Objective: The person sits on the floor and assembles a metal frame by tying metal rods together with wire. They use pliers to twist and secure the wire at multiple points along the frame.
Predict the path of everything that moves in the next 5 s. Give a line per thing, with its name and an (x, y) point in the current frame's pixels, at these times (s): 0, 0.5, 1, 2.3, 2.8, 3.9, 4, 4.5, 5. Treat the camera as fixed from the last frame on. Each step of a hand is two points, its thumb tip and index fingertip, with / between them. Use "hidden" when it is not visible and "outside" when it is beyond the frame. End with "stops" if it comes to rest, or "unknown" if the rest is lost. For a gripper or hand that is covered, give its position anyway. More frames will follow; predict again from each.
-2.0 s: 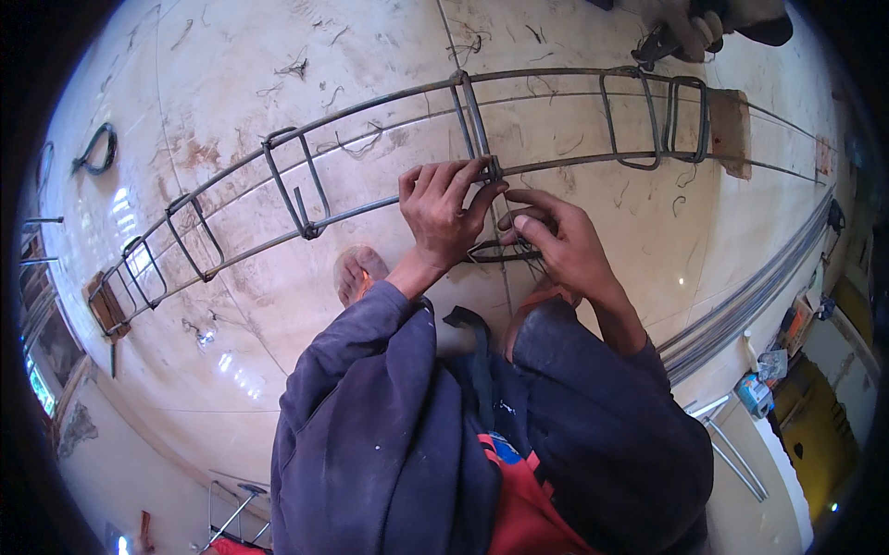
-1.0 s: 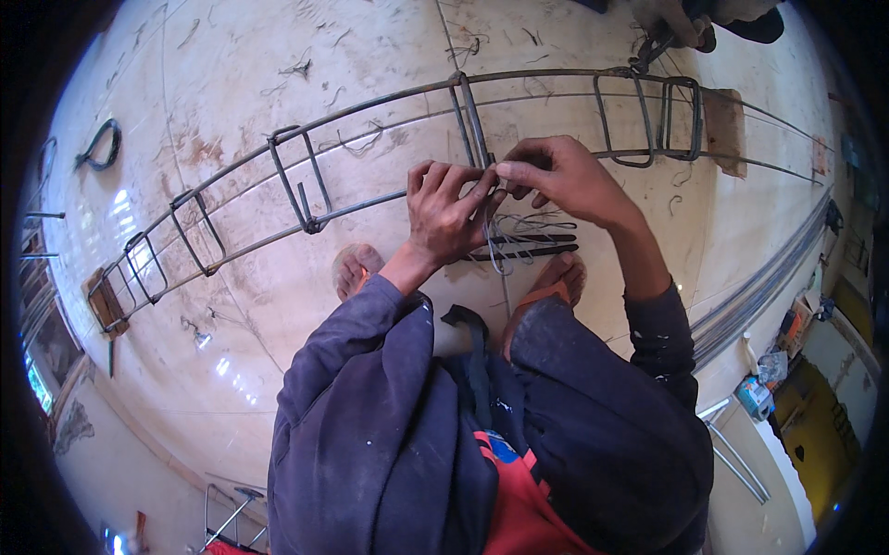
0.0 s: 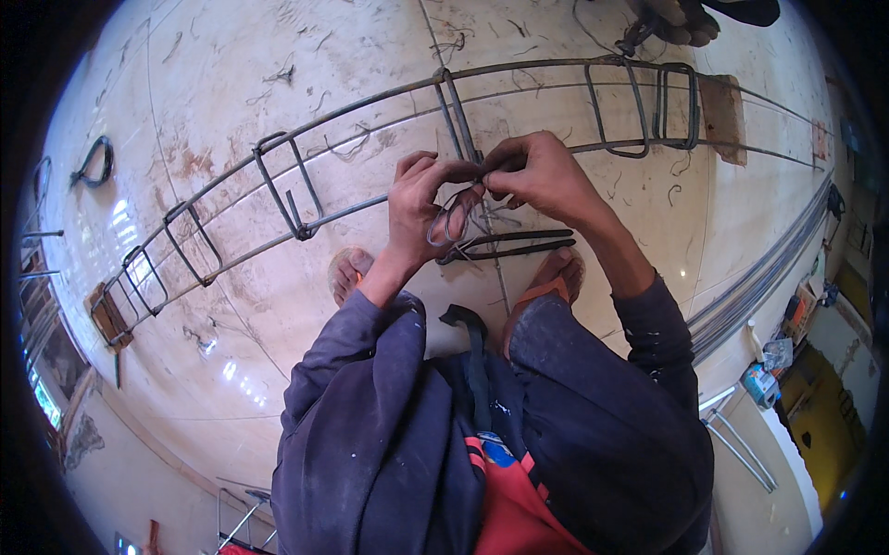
long-handled metal pincer pliers: (506, 246) (506, 246) (506, 246) (503, 247) (534, 210) (543, 240) (539, 242) (545, 240) (551, 243)
tangled thin tie wire: (457, 219) (506, 152) (541, 169) (537, 203) (494, 237) (475, 250) (473, 249) (488, 225) (485, 223)
left hand: (476, 189)/(474, 173) (472, 180)/(465, 173) (486, 178)/(488, 163) (458, 189)/(500, 189) (490, 216)/(493, 193) (493, 235)/(494, 211) stops
right hand: (489, 176)/(489, 174) (492, 195)/(496, 186) (475, 184)/(486, 185) (531, 260)/(522, 232) (583, 253)/(584, 233) (583, 313)/(571, 274) (583, 316)/(571, 275) (596, 323)/(574, 276) (602, 321)/(569, 286)

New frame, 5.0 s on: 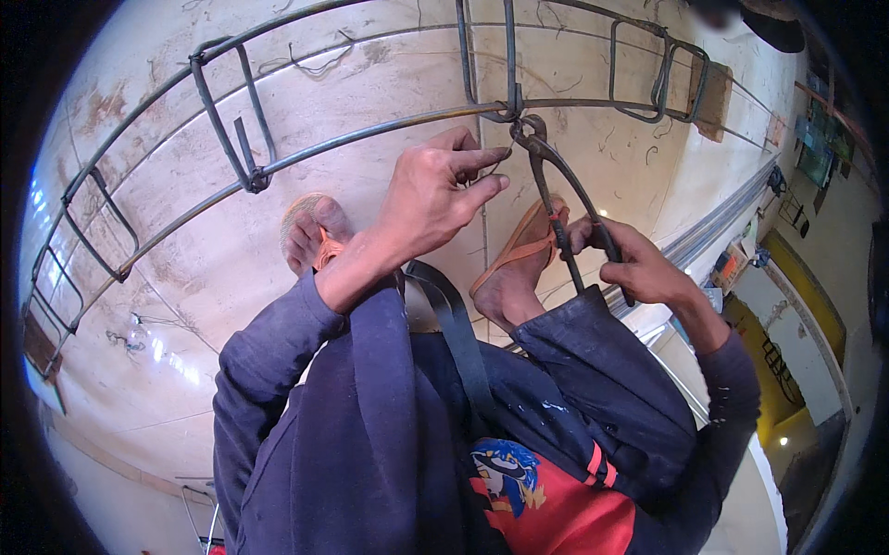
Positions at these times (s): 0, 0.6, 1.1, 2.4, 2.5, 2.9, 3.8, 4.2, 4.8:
long-handled metal pincer pliers: (561, 194) (563, 197) (562, 197) (544, 212) (545, 215) (546, 216) (565, 221) (552, 220) (554, 221)
tangled thin tie wire: (496, 166) (495, 172) (500, 164) (560, 220) (558, 218) (560, 230) (596, 220) (593, 223) (569, 229)
left hand: (501, 183)/(502, 153) (504, 185)/(507, 153) (500, 186)/(511, 156) (569, 146)/(547, 176) (574, 149)/(551, 173) (574, 160)/(575, 170) (580, 161)/(585, 181) (566, 133)/(563, 158) (574, 143)/(566, 153)
right hand: (607, 277)/(573, 240) (606, 286)/(572, 224) (595, 280)/(566, 227) (548, 247)/(540, 269) (541, 266)/(537, 265) (538, 279)/(585, 231) (560, 287)/(574, 243) (559, 278)/(534, 292) (557, 290)/(595, 249)

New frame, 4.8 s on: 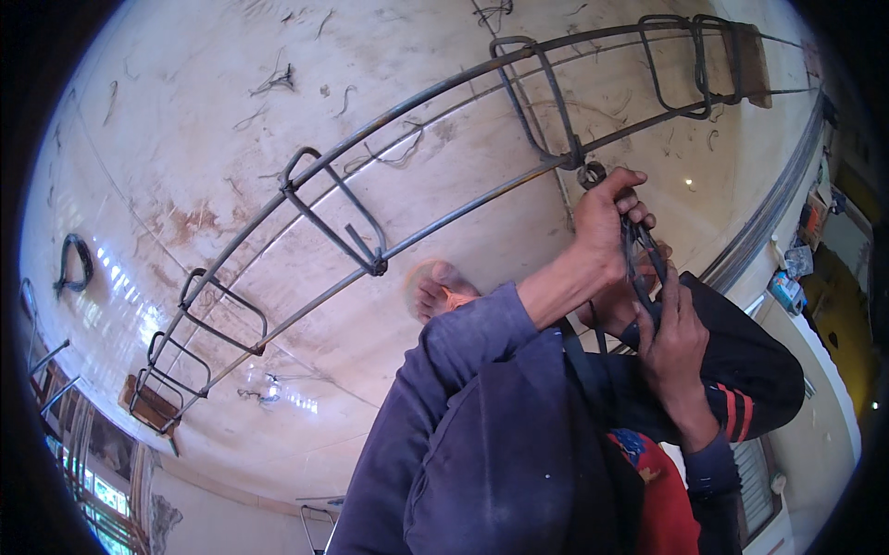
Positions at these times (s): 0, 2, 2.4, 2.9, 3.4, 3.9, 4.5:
long-handled metal pincer pliers: (635, 243) (646, 245) (637, 248) (644, 251) (640, 248) (640, 257) (624, 266)
left hand: (637, 170)/(632, 181) (645, 168)/(635, 189) (641, 178)/(640, 197) (640, 166)/(644, 171) (644, 173)/(638, 195) (634, 165)/(640, 166) (638, 181)/(632, 201)
right hand: (646, 304)/(674, 262) (659, 314)/(685, 265) (654, 309)/(646, 321) (658, 323)/(695, 275) (671, 296)/(643, 315) (650, 324)/(683, 280) (660, 305)/(620, 337)

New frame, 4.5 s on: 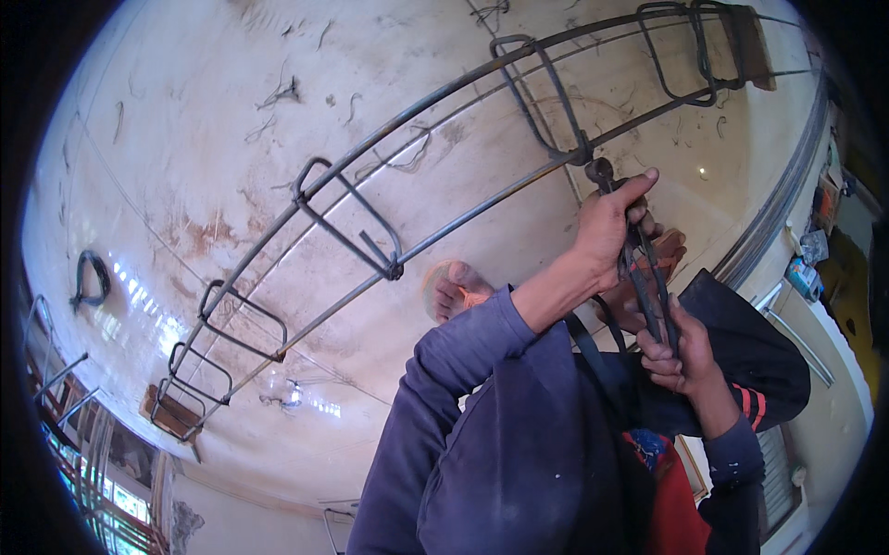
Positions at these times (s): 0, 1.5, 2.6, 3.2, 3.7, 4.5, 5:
long-handled metal pincer pliers: (638, 257) (592, 259) (681, 244) (688, 222) (714, 203) (689, 138) (698, 152)
tangled thin tie wire: (649, 253) (582, 251) (664, 232) (621, 215) (624, 150) (673, 222) (667, 217)
left hand: (646, 171)/(642, 191) (596, 185)/(593, 192) (648, 209)/(630, 203) (598, 179)/(601, 195) (575, 163)/(578, 169) (670, 143)/(651, 171) (668, 143)/(654, 160)
right hand: (676, 295)/(637, 329) (636, 279)/(600, 307) (707, 300)/(694, 302) (722, 262)/(699, 268) (753, 248)/(732, 248) (706, 186)/(705, 170) (680, 148)/(679, 123)

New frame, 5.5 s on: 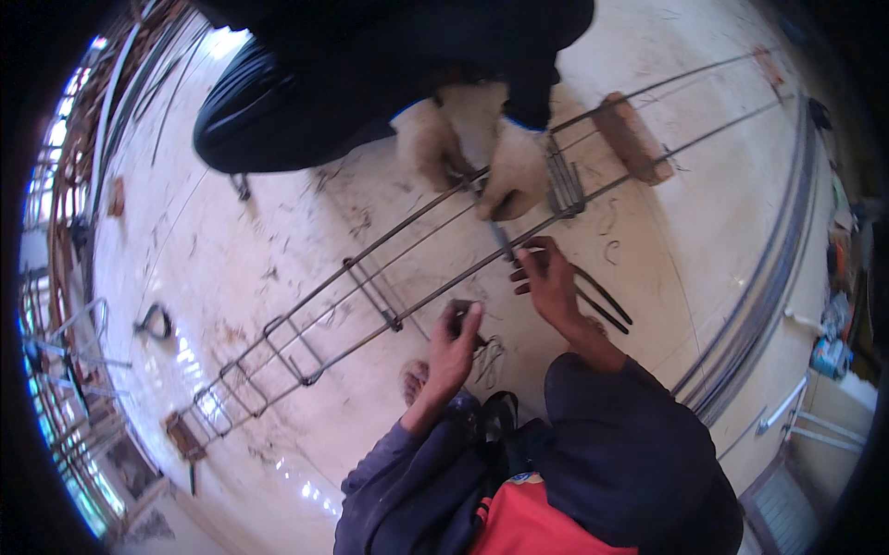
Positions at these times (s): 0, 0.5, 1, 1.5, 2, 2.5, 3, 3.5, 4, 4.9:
tangled thin tie wire: (489, 358) (511, 349) (511, 337) (508, 336) (505, 327) (514, 324) (497, 335) (480, 344) (511, 333) (526, 306)
left hand: (478, 305)/(478, 312) (506, 296)/(504, 305) (509, 290)/(504, 299) (487, 283)/(490, 292) (487, 285)/(492, 291) (479, 278)/(488, 288) (465, 284)/(474, 297) (457, 281)/(468, 290) (485, 283)/(487, 288) (517, 273)/(521, 278)
right hand: (518, 253)/(522, 241) (535, 243)/(527, 244) (539, 236)/(530, 235) (518, 301)/(491, 301) (506, 316)/(494, 306) (527, 322)/(516, 299) (523, 353)/(520, 338) (504, 342)/(496, 335) (528, 338)/(536, 322) (541, 325)/(533, 311)

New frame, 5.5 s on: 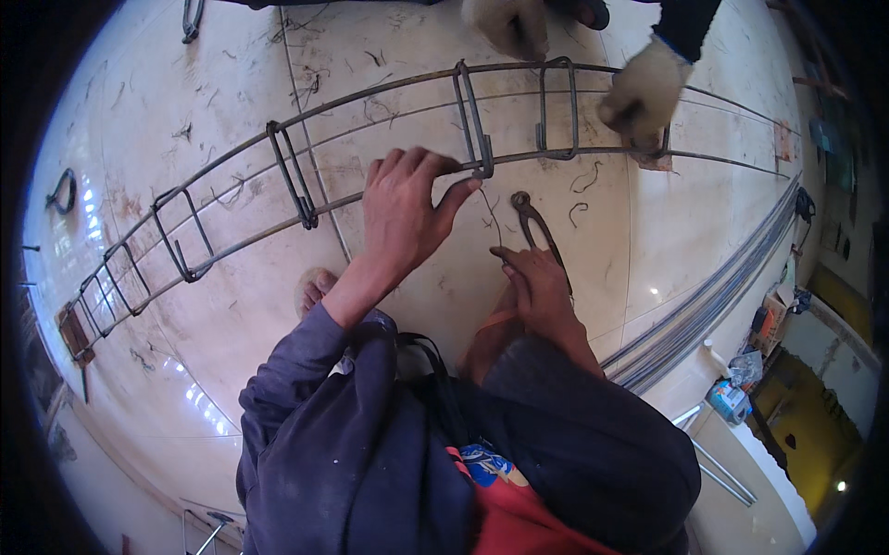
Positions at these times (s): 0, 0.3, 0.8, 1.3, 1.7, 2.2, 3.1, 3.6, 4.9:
tangled thin tie wire: (493, 221) (486, 202) (479, 194) (468, 188) (459, 183) (476, 176) (517, 161) (489, 182) (479, 180)
left hand: (473, 187)/(447, 172) (483, 185)/(443, 175) (505, 175)/(464, 180) (485, 167)/(461, 169) (472, 157)/(457, 161) (457, 148)/(445, 146) (504, 180)/(481, 149) (497, 167)/(478, 151) (496, 163)/(462, 169)
right hand: (506, 272)/(497, 252) (494, 235)/(483, 217) (490, 221)/(481, 202) (470, 220)/(465, 202) (455, 209)/(463, 201) (472, 171)/(479, 171) (520, 176)/(540, 163) (490, 193)/(503, 199) (484, 195)/(479, 191)

